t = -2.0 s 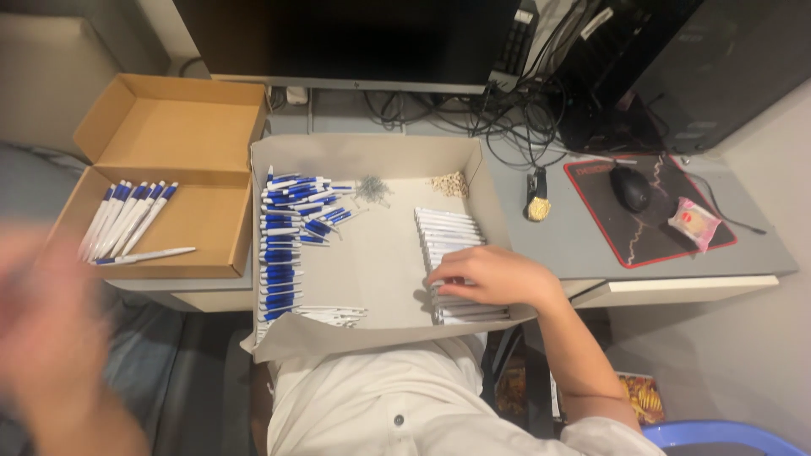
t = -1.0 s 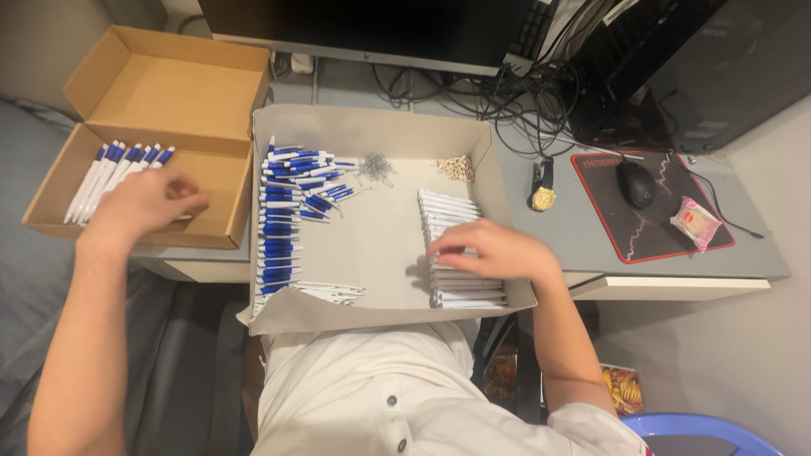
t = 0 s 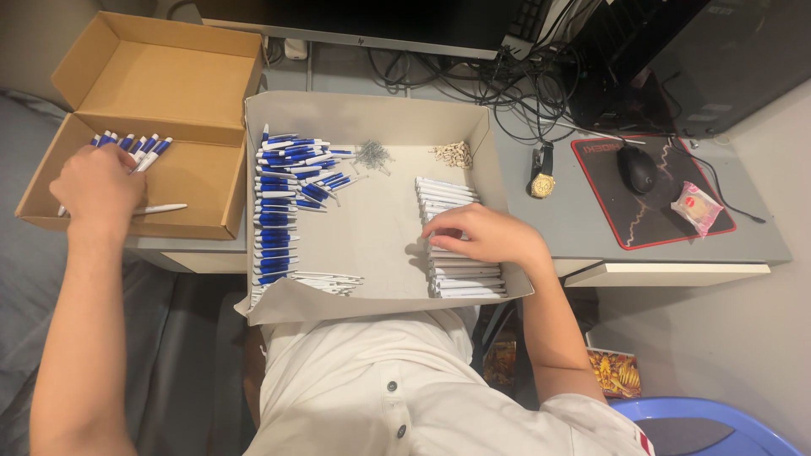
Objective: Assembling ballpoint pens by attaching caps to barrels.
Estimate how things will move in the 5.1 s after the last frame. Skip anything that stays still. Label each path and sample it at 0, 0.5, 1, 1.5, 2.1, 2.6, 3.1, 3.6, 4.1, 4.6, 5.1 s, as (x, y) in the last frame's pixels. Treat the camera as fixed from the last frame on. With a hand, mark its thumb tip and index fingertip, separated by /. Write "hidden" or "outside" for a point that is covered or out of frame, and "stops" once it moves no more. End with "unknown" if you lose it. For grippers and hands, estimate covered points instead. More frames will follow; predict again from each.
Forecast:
white pen barrel: (144, 165) (148, 144) (325, 166) (408, 193) (412, 213) (408, 230) stops
blue and white pen cap: (162, 147) (164, 122) (319, 138) (359, 184) (362, 213) (360, 234) (360, 226) (360, 228) stops
left hand: (124, 181)/(132, 171) (159, 157)/(137, 155) (331, 179)/(323, 162) (391, 197)/(388, 187) (357, 226)/(370, 202) (354, 247)/(362, 230) (347, 233)/(362, 224) (351, 240)/(365, 224) (350, 239)/(363, 224) (349, 238)/(364, 229) (350, 240)/(367, 231)
right hand: (435, 238)/(425, 241) (436, 238)/(426, 241) (431, 235)/(418, 225) (438, 217)/(430, 197) (441, 218)/(430, 222) (444, 228)/(431, 237) (438, 224)/(434, 239) (435, 224)/(437, 241) (432, 220)/(442, 249) (432, 222)/(442, 247) (433, 226)/(435, 243)

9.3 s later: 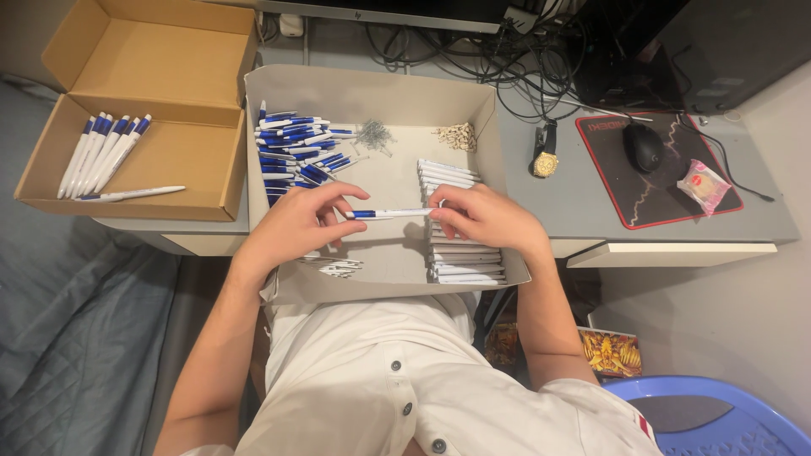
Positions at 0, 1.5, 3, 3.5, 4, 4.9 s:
left hand: (358, 227)/(368, 201) (352, 230)/(361, 228) (358, 224)/(364, 211) (356, 222)/(363, 217) (356, 213)/(362, 228) (356, 224)/(362, 212)

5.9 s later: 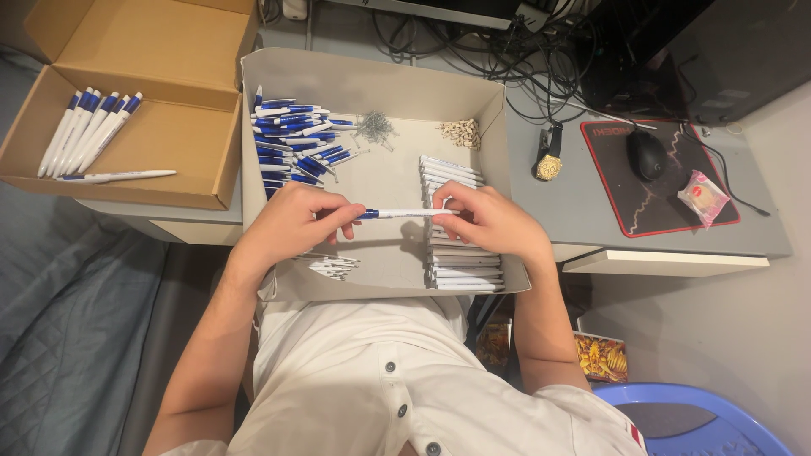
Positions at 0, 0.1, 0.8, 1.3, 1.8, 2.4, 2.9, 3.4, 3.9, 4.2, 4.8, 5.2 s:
white pen barrel: (418, 213) (418, 212) (415, 209) (415, 209) (417, 211) (413, 205) (415, 206) (417, 205) (423, 186) (420, 184) (416, 194) (414, 197)
blue and white pen cap: (369, 214) (369, 214) (366, 208) (369, 207) (369, 212) (365, 201) (369, 203) (369, 201) (344, 151) (373, 79) (459, 87) (465, 96)
left hand: (356, 209)/(357, 229) (355, 208)/(356, 230) (356, 222)/(365, 201) (357, 218)/(364, 213) (358, 207)/(357, 229) (351, 217)/(361, 196) (351, 209)/(360, 209) (347, 197)/(349, 220) (326, 151)/(334, 134) (361, 81)/(367, 77) (444, 78)/(454, 88) (448, 84)/(462, 92)
right hand: (442, 217)/(438, 212) (442, 217)/(437, 212) (441, 205)/(436, 217) (441, 210)/(433, 216) (441, 216)/(436, 212) (441, 203)/(434, 215) (441, 209)/(434, 214) (443, 212)/(439, 210) (444, 202)/(437, 201) (441, 199)/(445, 203) (440, 205)/(442, 205) (437, 207)/(439, 207)

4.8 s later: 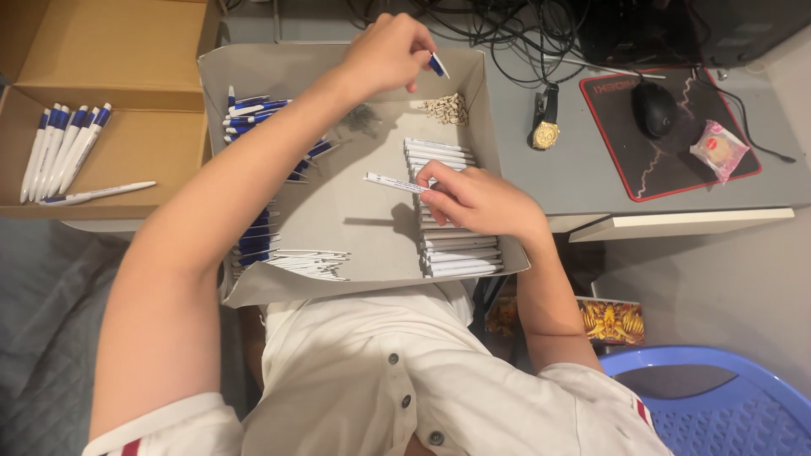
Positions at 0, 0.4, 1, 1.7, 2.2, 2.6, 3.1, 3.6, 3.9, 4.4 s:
white pen barrel: (400, 185) (398, 188) (397, 188) (396, 192) (396, 193) (394, 196) (393, 201) (373, 199) hidden hidden
blue and white pen cap: (436, 63) (446, 70) (345, 67) (258, 95) (248, 99) (235, 104) stops
left hand: (420, 54)/(433, 63) (428, 58)/(444, 65) (325, 53)/(333, 54) (220, 87)/(228, 93) (279, 135)/(302, 113) (352, 204)/(351, 199) (359, 205)/(353, 211) (346, 208)/(346, 204) (333, 215)/(338, 215) (311, 221)/(322, 216)
right hand: (426, 194)/(428, 193) (423, 197)/(426, 196) (423, 196)/(426, 196) (420, 198)/(424, 200) (422, 196)/(423, 202) (423, 193)/(420, 201) (393, 212)/(391, 197) (375, 203)/(371, 205) (371, 203)/(384, 207) (381, 196)/(388, 202)

